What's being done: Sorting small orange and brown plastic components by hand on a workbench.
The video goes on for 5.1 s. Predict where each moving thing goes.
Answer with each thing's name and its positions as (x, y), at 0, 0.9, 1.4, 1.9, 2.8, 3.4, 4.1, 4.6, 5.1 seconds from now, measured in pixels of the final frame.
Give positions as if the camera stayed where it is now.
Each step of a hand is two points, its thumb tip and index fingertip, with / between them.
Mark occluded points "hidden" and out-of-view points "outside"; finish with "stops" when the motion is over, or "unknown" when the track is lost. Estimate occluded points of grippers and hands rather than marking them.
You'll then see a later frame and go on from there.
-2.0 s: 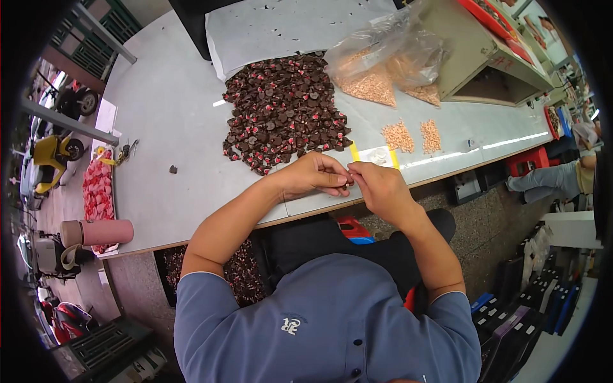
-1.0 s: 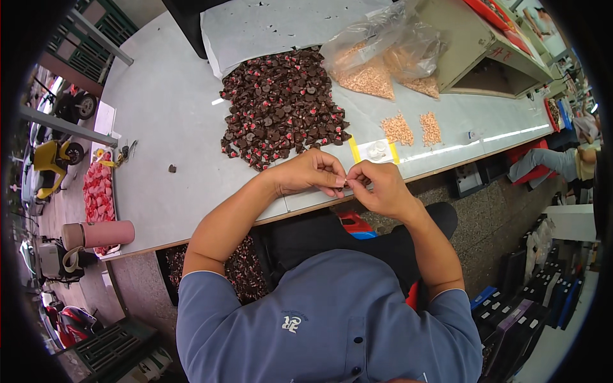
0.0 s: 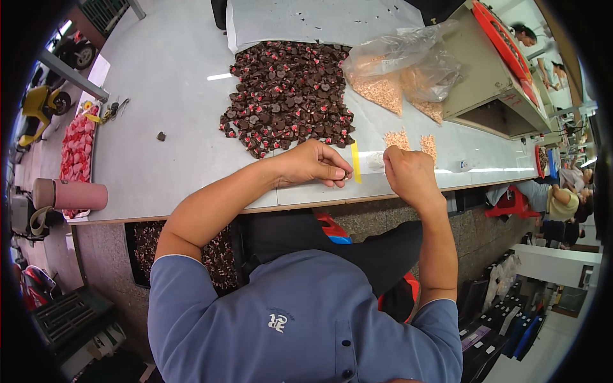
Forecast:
small dark brown plastic component: (346, 177) (345, 173) (342, 177) (345, 173) (155, 131) stops
small dark brown plastic component: hidden hidden hidden hidden hidden (224, 138) (222, 147) (215, 148) (326, 159)
left hand: (344, 173)/(350, 172) (342, 170)/(348, 168) (339, 172)/(346, 170) (338, 172)/(342, 170) (161, 131)/(154, 121) (223, 144)/(222, 135) (226, 151)/(219, 140) (222, 153)/(218, 143) (322, 166)/(331, 158)
right hand: (391, 161)/(393, 160) (356, 172)/(358, 170) (351, 168)/(358, 162) (409, 153)/(409, 153) (423, 153)/(431, 147) (423, 155)/(428, 150) (424, 153)/(430, 148) (421, 156)/(423, 152) (406, 164)/(408, 161)

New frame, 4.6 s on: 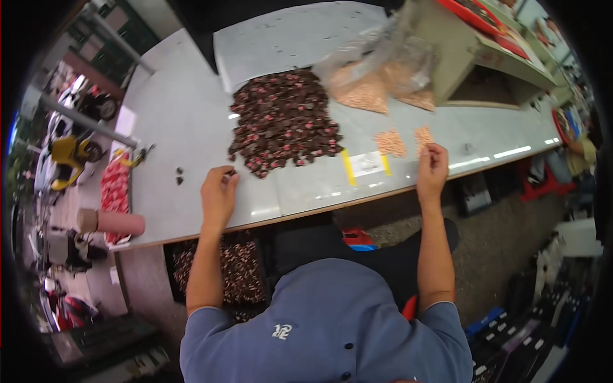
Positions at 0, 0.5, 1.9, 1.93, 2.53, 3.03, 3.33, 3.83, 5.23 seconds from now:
small dark brown plastic component: (231, 173) (323, 169) (343, 182) (343, 182) (342, 187) (341, 186) (344, 182) stops
left hand: (237, 177)/(234, 169) (320, 176)/(328, 168) (342, 182)/(345, 183) (342, 182)/(345, 182) (340, 188)/(341, 188) (340, 185)/(344, 185) (341, 182)/(349, 179) stops
right hand: (423, 149)/(426, 145) (411, 161)/(413, 158) (348, 181)/(349, 175) (348, 180)/(349, 175) (351, 186)/(351, 181) (378, 166)/(378, 163) (386, 161)/(386, 159) (380, 164)/(381, 163) (420, 159)/(417, 157)

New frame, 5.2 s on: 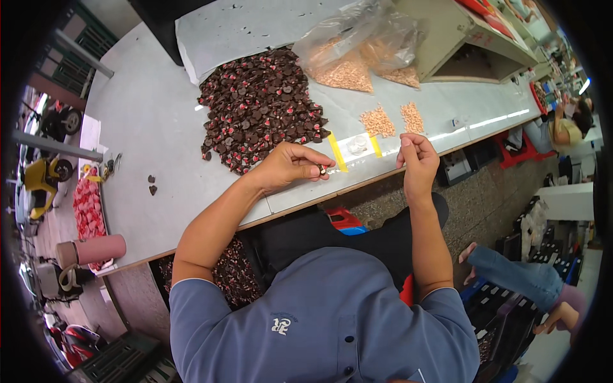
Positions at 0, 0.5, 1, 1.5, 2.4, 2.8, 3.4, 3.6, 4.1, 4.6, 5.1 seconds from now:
small dark brown plastic component: (323, 169) (321, 169) (317, 170) (323, 179) (325, 181) (321, 179) (321, 171) (323, 170) (321, 167) (317, 176) (312, 158)
left hand: (320, 171)/(328, 162) (315, 169)/(319, 163) (314, 171)/(318, 163) (322, 174)/(326, 175) (324, 178)/(326, 180) (324, 178)/(332, 173) (324, 168)/(332, 163) (323, 167)/(332, 162) (321, 166)/(330, 161) (319, 172)/(326, 170) (306, 158)/(313, 147)
right hand: (405, 138)/(402, 137) (421, 141)/(423, 139) (411, 140)/(415, 141) (331, 172)/(335, 169) (334, 178)/(335, 174) (371, 148)/(369, 145) (371, 141)/(372, 139) (362, 151)/(362, 149) (333, 164)/(334, 161) (327, 168)/(334, 155) (337, 156)/(338, 155)

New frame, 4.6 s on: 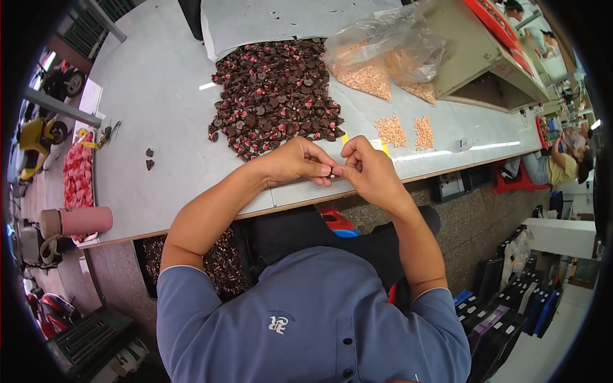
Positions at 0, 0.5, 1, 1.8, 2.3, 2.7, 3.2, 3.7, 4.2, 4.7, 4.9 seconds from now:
small dark brown plastic component: (331, 174) (326, 155) (309, 136) (162, 133) (157, 138) (153, 143) stops
left hand: (330, 171)/(336, 170) (320, 155)/(327, 145) (302, 137)/(308, 124) (165, 136)/(159, 125) (151, 137)/(134, 127) (192, 155)/(171, 141) (205, 161)/(188, 145) (200, 157)/(186, 143) (198, 157)/(185, 145) (204, 151)/(189, 139) (200, 156)/(187, 144)
right hand: (339, 167)/(347, 156) (351, 158)/(352, 157) (358, 159)/(359, 159) (405, 134)/(422, 128) (404, 131)/(418, 126) (406, 130)/(420, 126) (401, 179)/(401, 181) (319, 165)/(327, 166) (322, 171)/(324, 170) (346, 174)/(350, 177) (330, 175)/(332, 174)

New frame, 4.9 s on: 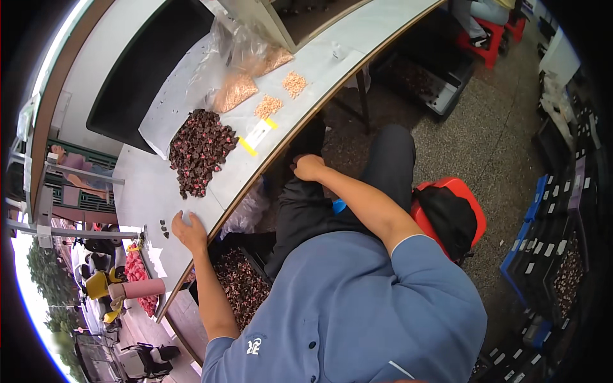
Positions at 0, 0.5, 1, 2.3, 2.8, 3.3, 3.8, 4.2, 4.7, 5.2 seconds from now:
left hand: (190, 216)/(179, 214) (193, 217)/(180, 213) (195, 215)/(181, 212) (187, 218)/(180, 215) (221, 178)/(219, 168) (228, 182)/(228, 176) (228, 182)/(224, 178) (230, 179)/(229, 173) (245, 171)/(249, 164) (243, 170)/(248, 166)
right hand: (289, 171)/(295, 169) (325, 167)/(334, 165) (362, 132)/(379, 129) (318, 106)/(326, 111) (290, 100)/(291, 97) (293, 101)/(295, 101) (290, 106)/(292, 105) (288, 108)/(289, 106) (291, 105)/(293, 103) (303, 103)/(305, 102)

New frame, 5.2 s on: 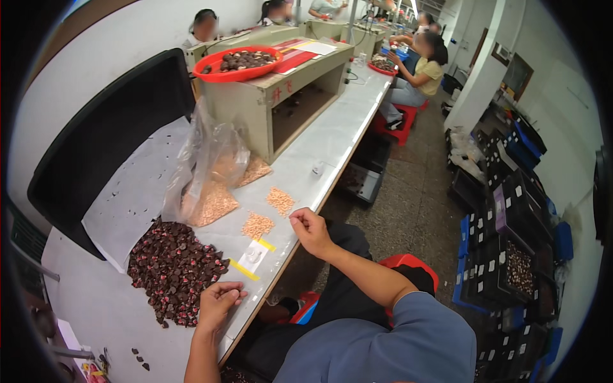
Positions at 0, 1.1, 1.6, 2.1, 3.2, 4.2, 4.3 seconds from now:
small dark brown plastic component: (239, 293) hidden (249, 287) (250, 287) (256, 289) (252, 284) (252, 284)
right hand: (295, 217)/(295, 216) (278, 227)/(278, 223) (286, 223)/(285, 221) (285, 225)/(285, 224) (260, 283)/(257, 279) (266, 243)/(263, 241) (266, 242)/(263, 241)

